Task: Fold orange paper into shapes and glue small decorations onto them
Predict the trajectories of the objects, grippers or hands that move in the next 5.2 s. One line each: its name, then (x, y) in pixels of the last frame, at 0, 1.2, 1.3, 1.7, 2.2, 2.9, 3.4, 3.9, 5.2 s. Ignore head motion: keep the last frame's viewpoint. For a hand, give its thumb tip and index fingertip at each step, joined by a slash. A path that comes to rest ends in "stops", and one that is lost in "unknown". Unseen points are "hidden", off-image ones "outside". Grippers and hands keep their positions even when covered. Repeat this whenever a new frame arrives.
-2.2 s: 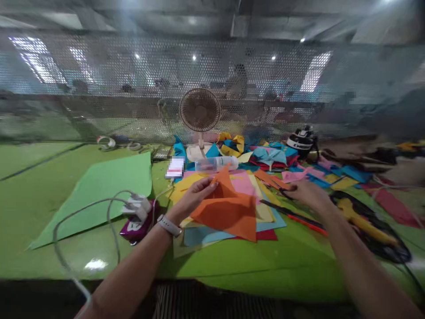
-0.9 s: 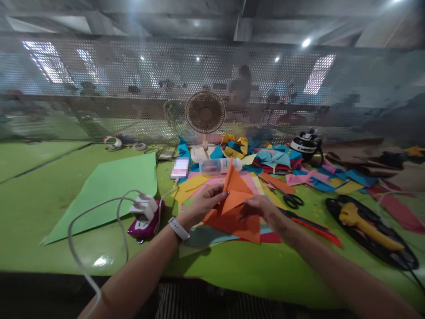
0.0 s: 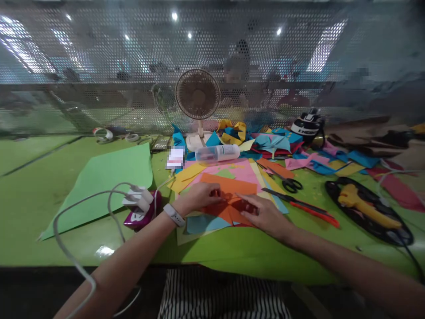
left hand: (226, 201)/(220, 199) (219, 210)/(224, 202) (219, 210)/(224, 201) (217, 210)/(223, 207) (218, 210)/(223, 205) (219, 214)/(225, 209) (218, 216)/(226, 209) (219, 217)/(226, 210) (223, 218)/(228, 213)
right hand: (243, 211)/(234, 196) (234, 200)/(233, 202) (234, 201)/(233, 203) (233, 203)/(231, 203) (234, 204)/(232, 205) (233, 201)/(233, 199) stops

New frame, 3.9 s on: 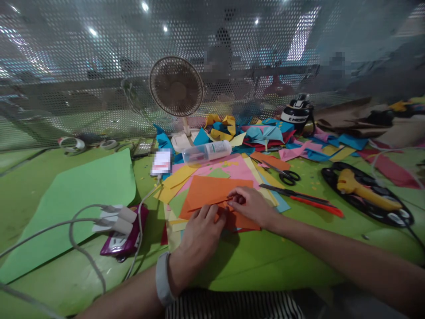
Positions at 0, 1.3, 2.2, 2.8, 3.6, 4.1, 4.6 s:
left hand: (216, 225)/(223, 216) (221, 227)/(226, 219) (223, 234)/(226, 223) (222, 233)/(218, 231) (235, 215)/(215, 223) (211, 215)/(218, 199) (208, 218)/(218, 202)
right hand: (231, 202)/(229, 200) (229, 203)/(230, 200) (230, 215)/(240, 216) (239, 208)/(251, 210) (235, 214)/(247, 214) (235, 221)/(249, 218) (228, 223)/(230, 218)

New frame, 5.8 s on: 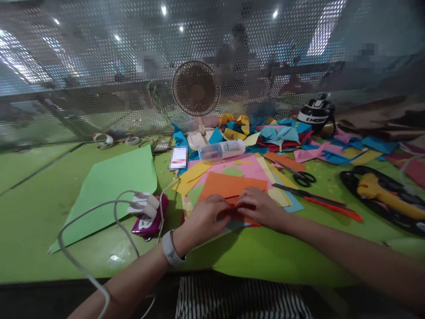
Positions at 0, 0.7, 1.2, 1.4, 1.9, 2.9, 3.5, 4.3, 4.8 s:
left hand: (230, 217)/(236, 212) (227, 206)/(229, 205) (228, 212)/(233, 209) (225, 210)/(233, 208) (226, 218)/(236, 209) (234, 226)/(236, 206) (240, 231)/(236, 205) (245, 237)/(234, 207) (246, 239)/(235, 207)
right hand: (237, 210)/(236, 208) (244, 204)/(237, 203) (241, 209)/(235, 208) (242, 208)/(234, 206) (247, 204)/(243, 207) (247, 210)/(243, 208) (247, 210)/(244, 208) (244, 215)/(240, 205) (241, 216)/(240, 206)

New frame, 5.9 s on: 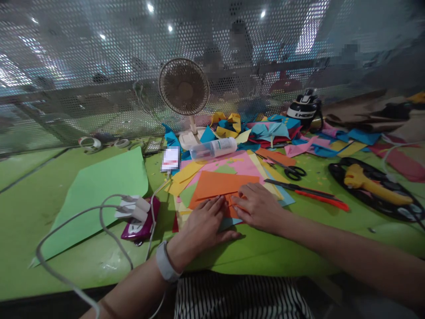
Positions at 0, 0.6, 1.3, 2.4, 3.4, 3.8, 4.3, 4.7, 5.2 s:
right hand: (236, 207)/(234, 201) (233, 223)/(229, 209) (231, 225)/(231, 214) (237, 220)/(231, 207) (236, 218)/(229, 207) (232, 205)/(239, 207) (226, 211)/(241, 212) (234, 202)/(240, 205) (240, 205)/(237, 205)

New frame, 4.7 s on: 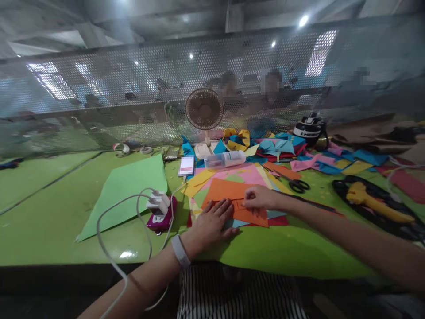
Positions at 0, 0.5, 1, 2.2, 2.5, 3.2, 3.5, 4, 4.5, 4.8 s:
folded orange paper: (239, 211) (234, 207) (237, 206) (245, 208) (245, 208) (245, 206) stops
left hand: (239, 232)/(236, 207) (224, 207)/(230, 202) (229, 201)/(230, 206) (239, 215)/(245, 203) (243, 216)/(246, 205) (244, 216)/(246, 208) (241, 216)/(246, 210) (242, 218)/(250, 206) (247, 227)/(249, 206) (248, 229)/(249, 206)
right hand: (242, 205)/(247, 208) (247, 209)/(245, 209) (250, 205)/(245, 204) (254, 203)/(249, 205) (249, 202)/(249, 203) (249, 198)/(249, 201) (249, 197)/(250, 199) stops

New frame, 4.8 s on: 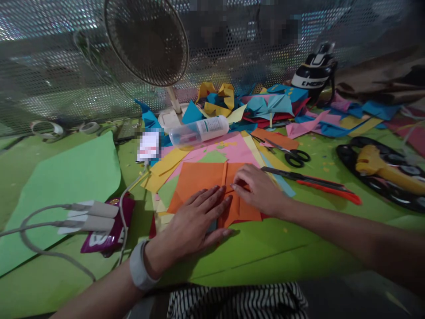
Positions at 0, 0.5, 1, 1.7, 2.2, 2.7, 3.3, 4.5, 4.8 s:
left hand: (231, 235)/(233, 200) (233, 234)/(231, 194) (241, 244)/(231, 197) (242, 241)/(230, 199) (240, 240)/(225, 210) (241, 236)/(227, 205) (243, 236)/(232, 201) (239, 195)/(216, 195) (237, 198)/(218, 198)
right hand: (234, 184)/(237, 188) (234, 185)/(237, 187) (235, 185)/(238, 187) (243, 201)/(232, 190) (235, 205)/(231, 188) (236, 203)/(233, 191) (232, 187)/(246, 190) (233, 194)/(244, 188) (234, 193)/(245, 189)

